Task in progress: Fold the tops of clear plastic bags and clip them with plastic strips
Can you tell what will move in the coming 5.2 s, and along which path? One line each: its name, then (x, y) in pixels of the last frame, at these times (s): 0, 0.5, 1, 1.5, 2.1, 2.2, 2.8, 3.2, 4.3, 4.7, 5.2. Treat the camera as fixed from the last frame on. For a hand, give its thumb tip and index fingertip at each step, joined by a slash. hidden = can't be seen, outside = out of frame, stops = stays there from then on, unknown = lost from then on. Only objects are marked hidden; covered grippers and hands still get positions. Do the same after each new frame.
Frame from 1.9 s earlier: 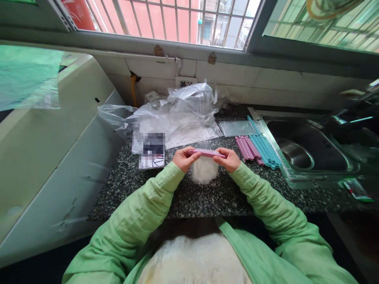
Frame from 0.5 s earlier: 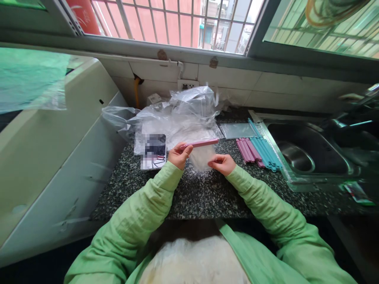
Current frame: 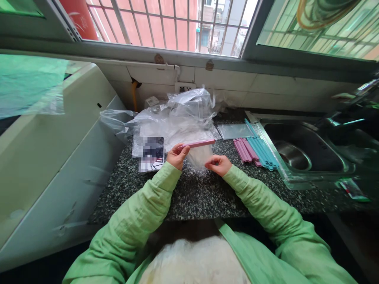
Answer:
folded clear plastic bag with pink clip: (200, 154) (202, 162) (215, 157) (237, 130) (247, 127) (246, 127) (246, 126) hidden hidden (246, 127) (246, 127)
clear plastic bag: hidden hidden hidden hidden hidden hidden hidden hidden (235, 103) (231, 144) (213, 172)
left hand: (188, 147)/(185, 145) (198, 153)/(195, 151) (217, 150)/(211, 147) (231, 126)/(226, 121) (240, 128)/(239, 125) (240, 129)/(238, 126) (237, 128)/(233, 126) (225, 124)/(222, 120) (216, 121)/(215, 117) (221, 151)/(226, 140) (197, 182)/(203, 181)
right hand: (203, 165)/(206, 166) (214, 155)/(213, 149) (226, 150)/(225, 147) (246, 131)/(247, 131) (255, 130)/(256, 130) (255, 131)/(256, 131) (253, 131)/(257, 132) (236, 116)/(235, 117) (247, 107)/(244, 110) (240, 146)/(238, 149) (232, 155)/(229, 156)

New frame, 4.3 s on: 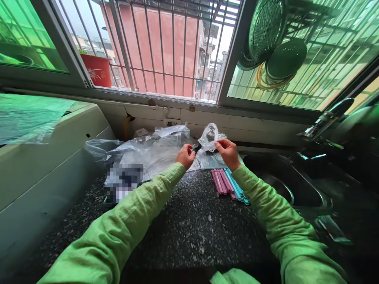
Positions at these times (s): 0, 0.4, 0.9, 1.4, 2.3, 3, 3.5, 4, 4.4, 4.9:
clear plastic bag: (208, 138) (199, 176) (177, 207) (162, 211) (169, 209) (181, 219) (176, 197) (169, 194) (176, 219) (174, 218)
left hand: (194, 152)/(193, 148) (190, 182)/(195, 171) (160, 217)/(168, 215) (150, 233)/(157, 231) (159, 194)/(164, 187) (181, 178)/(176, 187) (157, 168)/(152, 173) (129, 196)/(130, 197) (137, 235)/(136, 238) (184, 273)/(183, 253)
right hand: (215, 142)/(215, 144) (205, 177)/(205, 181) (199, 187)/(198, 188) (180, 187)/(183, 189) (175, 189)/(179, 191) (190, 201)/(193, 204) (205, 185)/(207, 189) (211, 200)/(208, 201) (203, 238)/(201, 238) (207, 229)/(210, 218)

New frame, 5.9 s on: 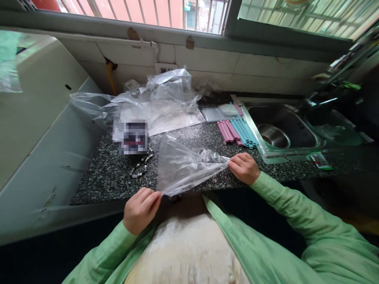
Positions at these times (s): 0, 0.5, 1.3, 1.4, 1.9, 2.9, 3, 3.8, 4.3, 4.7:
clear plastic bag: (187, 166) (185, 170) (190, 155) (190, 153) (194, 153) (200, 160) (200, 160) (197, 162) (195, 164) (192, 159)
left hand: (161, 196)/(163, 196) (149, 172)/(153, 160) (173, 155)/(166, 149) (184, 174)/(175, 165) (156, 166)/(159, 167) (204, 205)/(206, 204) (200, 200)/(202, 197) (178, 177)/(179, 176) (196, 192)/(199, 189) (189, 169)/(187, 172)
right hand: (228, 164)/(228, 166) (220, 146)/(214, 145) (214, 136)/(215, 138) (216, 136)/(216, 137) (225, 141)/(226, 141) (233, 162)/(235, 162) (235, 160)/(235, 159) (229, 162)/(237, 162) (235, 162)/(233, 160) (229, 173)/(229, 165)

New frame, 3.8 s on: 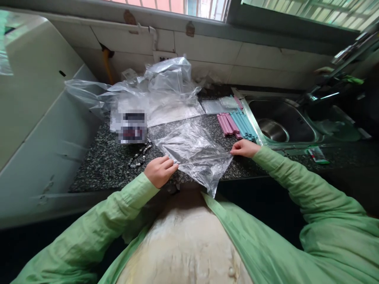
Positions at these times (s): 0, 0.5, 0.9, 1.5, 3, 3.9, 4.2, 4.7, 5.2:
clear plastic bag: (195, 154) (194, 155) (191, 150) (211, 119) (202, 156) (200, 156) (200, 158) (197, 158) (194, 159)
left hand: (176, 168)/(177, 167) (194, 183)/(197, 179) (187, 158)/(185, 162) (199, 105)/(192, 112) (182, 159)/(182, 159) (182, 177)/(189, 175) (184, 188)/(187, 186) (174, 192)/(177, 190) (172, 201)/(178, 198)
right hand: (228, 154)/(235, 155) (233, 155)/(231, 153) (227, 165)/(227, 157) (234, 144)/(232, 144) (219, 146)/(222, 151) (205, 124)/(205, 124) (178, 125)/(180, 124) (176, 122)/(176, 122) (212, 128)/(213, 128)

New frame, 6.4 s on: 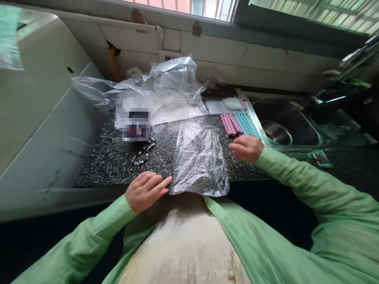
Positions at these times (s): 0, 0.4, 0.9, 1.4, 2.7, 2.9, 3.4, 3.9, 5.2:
clear plastic bag: (200, 160) (198, 159) (197, 162) (197, 138) (196, 135) (195, 135) (190, 143) (192, 155) (194, 144)
left hand: (168, 189)/(173, 181) (170, 180)/(175, 180) (169, 187)/(173, 184) (176, 127)/(174, 132) (184, 145)/(183, 143) (183, 153)/(182, 149) (185, 163)/(181, 165) (183, 181)/(182, 173) (175, 149)/(175, 145)
right hand: (231, 152)/(228, 148) (226, 181)/(220, 183) (229, 177)/(225, 178) (223, 133)/(223, 136) (205, 129)/(205, 128) (206, 137)/(205, 135) (198, 148)/(197, 146) (216, 156)/(212, 156) (212, 138)/(212, 130)

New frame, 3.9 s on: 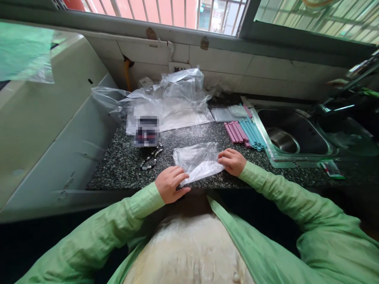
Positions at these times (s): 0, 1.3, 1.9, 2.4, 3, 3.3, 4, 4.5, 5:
clear plastic bag: (198, 162) (200, 151) (195, 153) (190, 148) (190, 135) (191, 136) (189, 142) stops
left hand: (189, 187)/(188, 179) (182, 156)/(182, 152) (186, 161)/(186, 156) (183, 150)/(184, 151) (188, 133)/(186, 134) (184, 129)/(180, 129) (177, 134)/(173, 136) (178, 135)/(175, 136) (179, 136)/(176, 137)
right hand: (222, 163)/(217, 163) (218, 145)/(218, 137) (208, 158)/(205, 153) (196, 158)/(196, 146) (192, 140)/(194, 135) (202, 138)/(204, 135) (209, 138)/(213, 141) (210, 138)/(213, 141) (207, 138)/(207, 138)

